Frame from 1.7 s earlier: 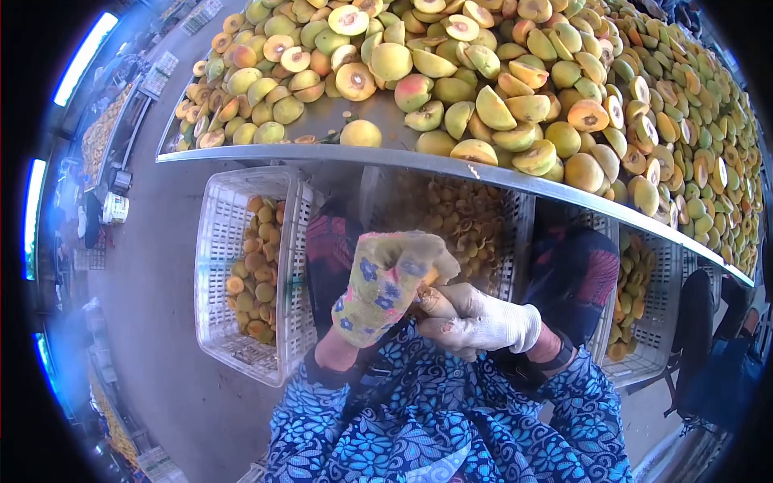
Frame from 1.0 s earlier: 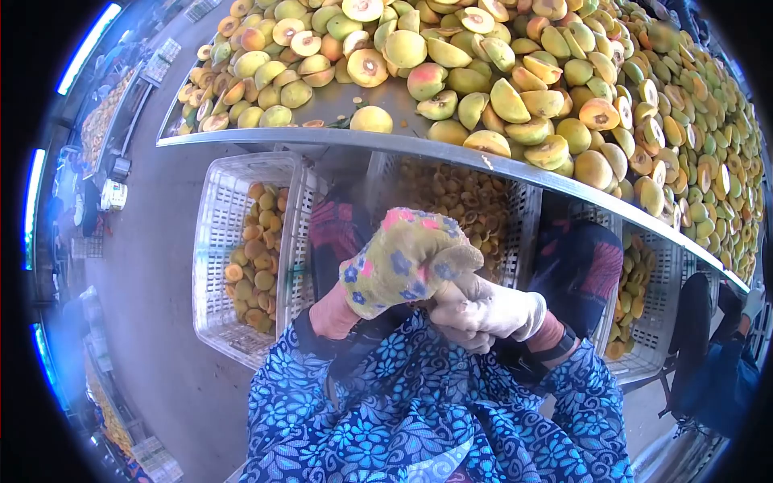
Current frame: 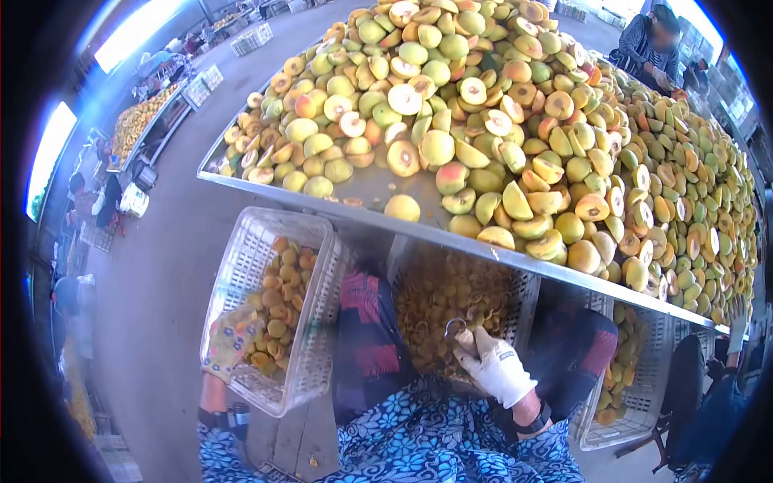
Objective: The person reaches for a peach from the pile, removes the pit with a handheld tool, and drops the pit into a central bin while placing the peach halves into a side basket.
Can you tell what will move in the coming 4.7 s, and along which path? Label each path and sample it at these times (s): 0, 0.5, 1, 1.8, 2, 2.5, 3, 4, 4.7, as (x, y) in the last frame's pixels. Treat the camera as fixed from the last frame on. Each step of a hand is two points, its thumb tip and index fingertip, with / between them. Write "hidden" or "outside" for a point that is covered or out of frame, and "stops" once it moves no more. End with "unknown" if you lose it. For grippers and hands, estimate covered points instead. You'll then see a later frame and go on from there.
metal pitting tool with wooden handle: (461, 334) (454, 337) (466, 331) (456, 339) (456, 345) (456, 345) (454, 357) (460, 333) (449, 346)
yellow-green peach half: (436, 147) (439, 140) (411, 259) (440, 315) (451, 318) (461, 317) (462, 340) hidden hidden
yellow peach half: (403, 158) (403, 158) (403, 158) (403, 158) (403, 158) (403, 158) (403, 158) (403, 158) (398, 137)
left hand: (257, 330)/(247, 304) (433, 155)/(456, 126) (363, 239)/(413, 227) (435, 314)/(446, 292) (451, 308)/(458, 298) (459, 298)/(472, 300) (473, 330)/(472, 334) (255, 291)/(233, 275) (419, 158)/(402, 139)
right hand: (460, 352)/(475, 345) (453, 352)/(467, 346) (451, 349)/(460, 341) (443, 360)/(440, 352) (443, 365)/(438, 353) (444, 365)/(439, 370) (453, 371)/(450, 382) (463, 358)/(472, 346) (450, 361)/(460, 349)

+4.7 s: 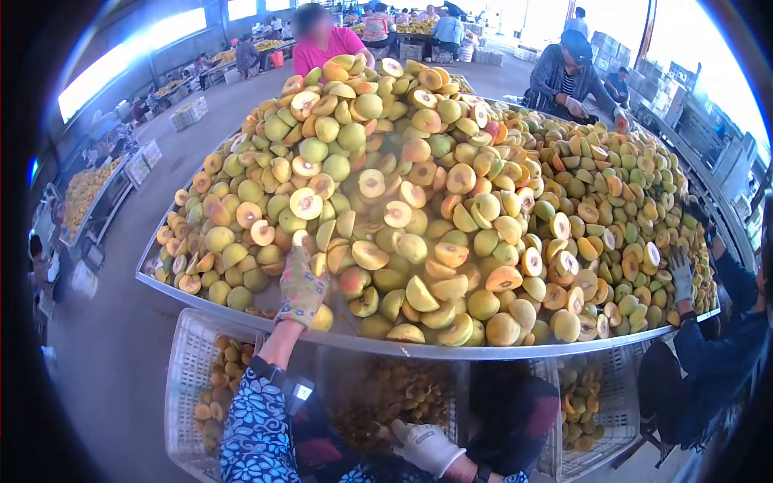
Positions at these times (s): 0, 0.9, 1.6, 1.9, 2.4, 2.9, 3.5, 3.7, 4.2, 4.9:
metal pitting tool with wooden handle: (385, 432) (355, 440) (371, 431) (376, 426) (373, 422) (370, 415) (373, 409) (367, 412) (394, 386) (384, 413)
yellow peach half: (303, 244) (326, 432) (349, 413) (360, 416) (362, 407) (359, 403) (356, 400) (348, 402) (352, 418) (357, 408)
left hand: (324, 264)/(305, 248) (298, 426)/(327, 399) (342, 421)/(349, 399) (345, 419)/(356, 394) (355, 387)/(370, 387) (343, 394)/(356, 378) (324, 376)/(362, 361) (342, 390)/(352, 371) (361, 422)/(357, 396) (335, 394)/(364, 377)
right hand: (389, 446)/(396, 434) (345, 457)/(352, 447) (366, 452)/(358, 440) (367, 447)/(360, 436) (368, 442)/(364, 437) (361, 432)/(358, 425) (366, 426)/(362, 429) (364, 429)/(357, 423) (381, 411)/(377, 401) (372, 430)/(377, 420)

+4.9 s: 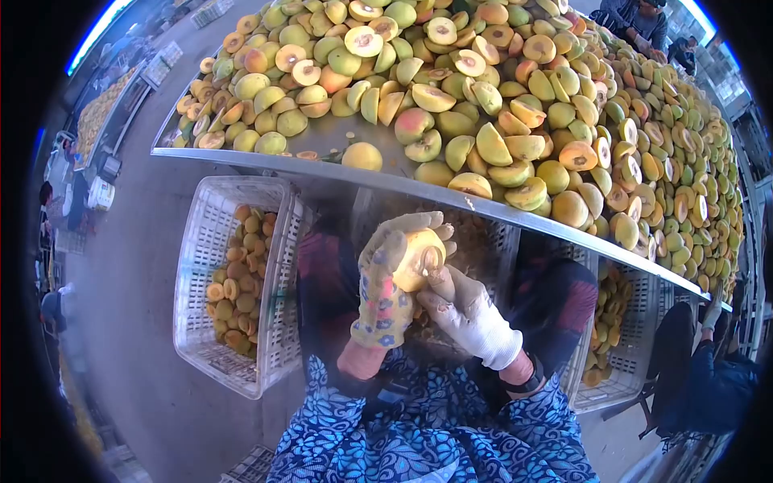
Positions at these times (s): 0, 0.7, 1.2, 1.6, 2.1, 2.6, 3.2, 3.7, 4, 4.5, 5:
metal pitting tool with wooden handle: (438, 278) (422, 279) (429, 290) (424, 312) (424, 300) (432, 293) (424, 309) (431, 294) (425, 298) (425, 298) (439, 309)
yellow peach half: (418, 258) (416, 248) (433, 267) (430, 293) (430, 279) (246, 289) hidden hidden hidden hidden hidden
yellow peach half with leaf: (362, 158) (362, 158) (362, 158) (362, 158) (362, 158) (362, 158) (356, 144) (345, 187) (388, 261) (413, 273) (440, 278)
left hand: (393, 234)/(429, 219) (403, 240)/(419, 228) (438, 247)/(446, 249) (429, 278)/(443, 279) (411, 252)/(434, 251) (253, 285)/(238, 259) (380, 158)/(368, 147) (313, 155)/(341, 143) (329, 228)/(393, 221) (386, 254)/(417, 240) (421, 245)/(451, 253)
right hand: (422, 299)/(427, 286) (413, 297)/(406, 309) (421, 311)/(434, 330) (436, 329)/(439, 350) (432, 309)/(436, 339) (441, 314)/(446, 291) (427, 328)/(433, 308) (424, 318)/(427, 306) (409, 328)/(422, 313) (413, 325)/(414, 307) (432, 337)/(431, 343)

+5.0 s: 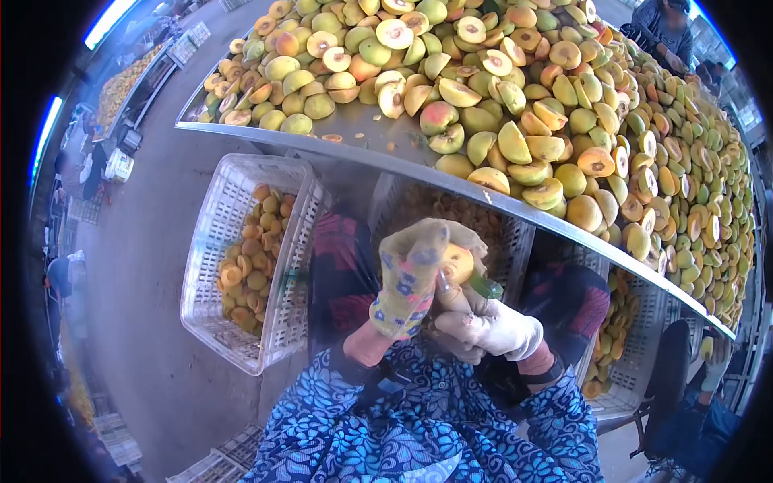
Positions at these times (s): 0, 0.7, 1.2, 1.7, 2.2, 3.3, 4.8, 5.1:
metal pitting tool with wooden handle: (449, 295) (428, 311) (408, 340) (440, 295) (422, 300) (394, 309) (412, 293) (413, 294)
yellow peach half with leaf: (453, 263) hidden hidden (296, 261) hidden hidden hidden hidden
yellow peach half: (390, 100) (390, 100) (390, 100) (390, 100) (390, 100) (375, 277) (393, 270) (395, 276)
left hand: (438, 226)/(466, 239) (446, 267)/(445, 266) (391, 310)/(430, 319) (278, 239)/(313, 244) (384, 120)/(383, 83) (330, 254)/(379, 237) (367, 257)/(405, 241) (372, 251)/(408, 250)
right hand: (440, 321)/(437, 328) (446, 315)/(442, 340) (426, 350)/(422, 360) (448, 311)/(458, 301) (425, 318)/(437, 306) (379, 333)/(393, 318) (398, 323)/(394, 317) (405, 316)/(407, 299)

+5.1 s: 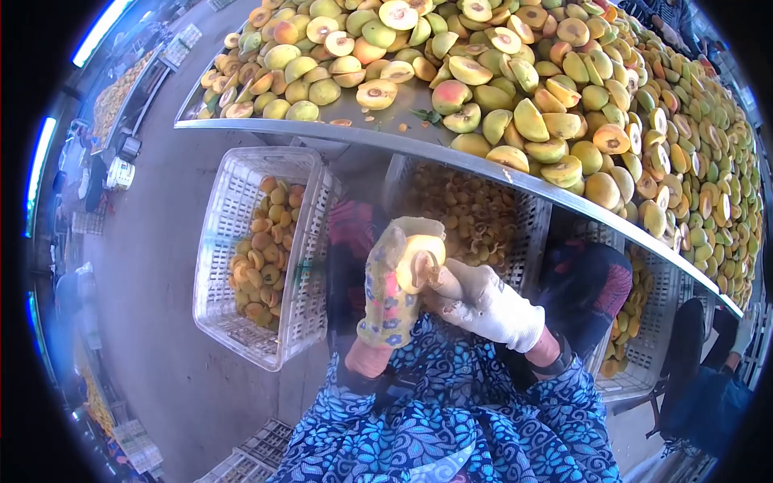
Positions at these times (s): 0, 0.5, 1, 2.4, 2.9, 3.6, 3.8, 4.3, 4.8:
metal pitting tool with wooden handle: (440, 279) (442, 288) (441, 288) (459, 277) (439, 295) (528, 248) (514, 259) (478, 268) (474, 280)
yellow-orange peach half: (377, 94) (377, 94) (377, 94) (377, 94) (374, 91) (434, 222) (466, 248) (460, 243) (474, 254)
left hand: (398, 236)/(433, 233) (443, 256)/(446, 256) (444, 241)/(454, 246) (265, 262)/(255, 234) (358, 101)/(346, 83) (419, 193)/(427, 165) (444, 217)/(474, 194) (414, 204)/(458, 197) (447, 225)/(474, 224)
right hand: (433, 302)/(433, 285) (438, 306)/(436, 293) (434, 317)/(433, 311) (459, 295)/(473, 285) (440, 308)/(450, 292) (484, 273)/(491, 242) (478, 279)/(497, 236) (464, 295)/(469, 274) (464, 310)/(458, 287)

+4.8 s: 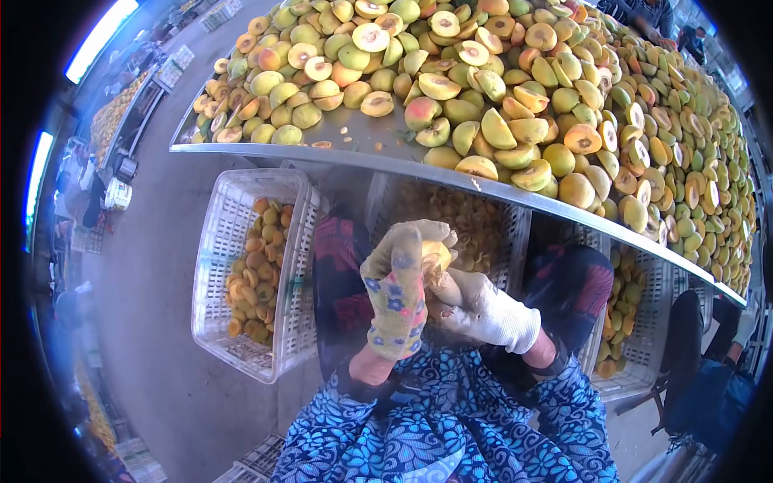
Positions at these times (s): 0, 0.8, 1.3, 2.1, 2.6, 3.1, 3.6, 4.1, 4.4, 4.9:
metal pitting tool with wooden handle: (443, 285) (444, 296) (450, 297) (434, 284) (429, 279) (451, 255) (404, 279) (416, 297) (455, 274) (405, 303)
yellow-orange peach half: (434, 258) (446, 264) (450, 265) hidden hidden hidden hidden hidden hidden hidden
small yellow peach half: (377, 104) (377, 104) (377, 104) (377, 104) (393, 101) (343, 221) (370, 259) (388, 275) (377, 278) (384, 280)
left hand: (406, 232)/(437, 232) (423, 244)/(446, 248) (441, 227)/(468, 261) (269, 159)/(265, 131) (396, 108)/(385, 85) (308, 193)/(338, 188) (344, 253)/(378, 235) (409, 278)/(412, 256) (370, 248)/(399, 249) (338, 246)/(396, 253)
right hand: (434, 313)/(429, 292) (431, 324)/(428, 324) (460, 325)/(452, 338) (449, 322)/(451, 322) (431, 299)/(439, 281) (427, 282)/(428, 263) (379, 293)/(386, 268) (408, 319)/(412, 323) (431, 302)/(429, 300) (389, 326)/(394, 308)

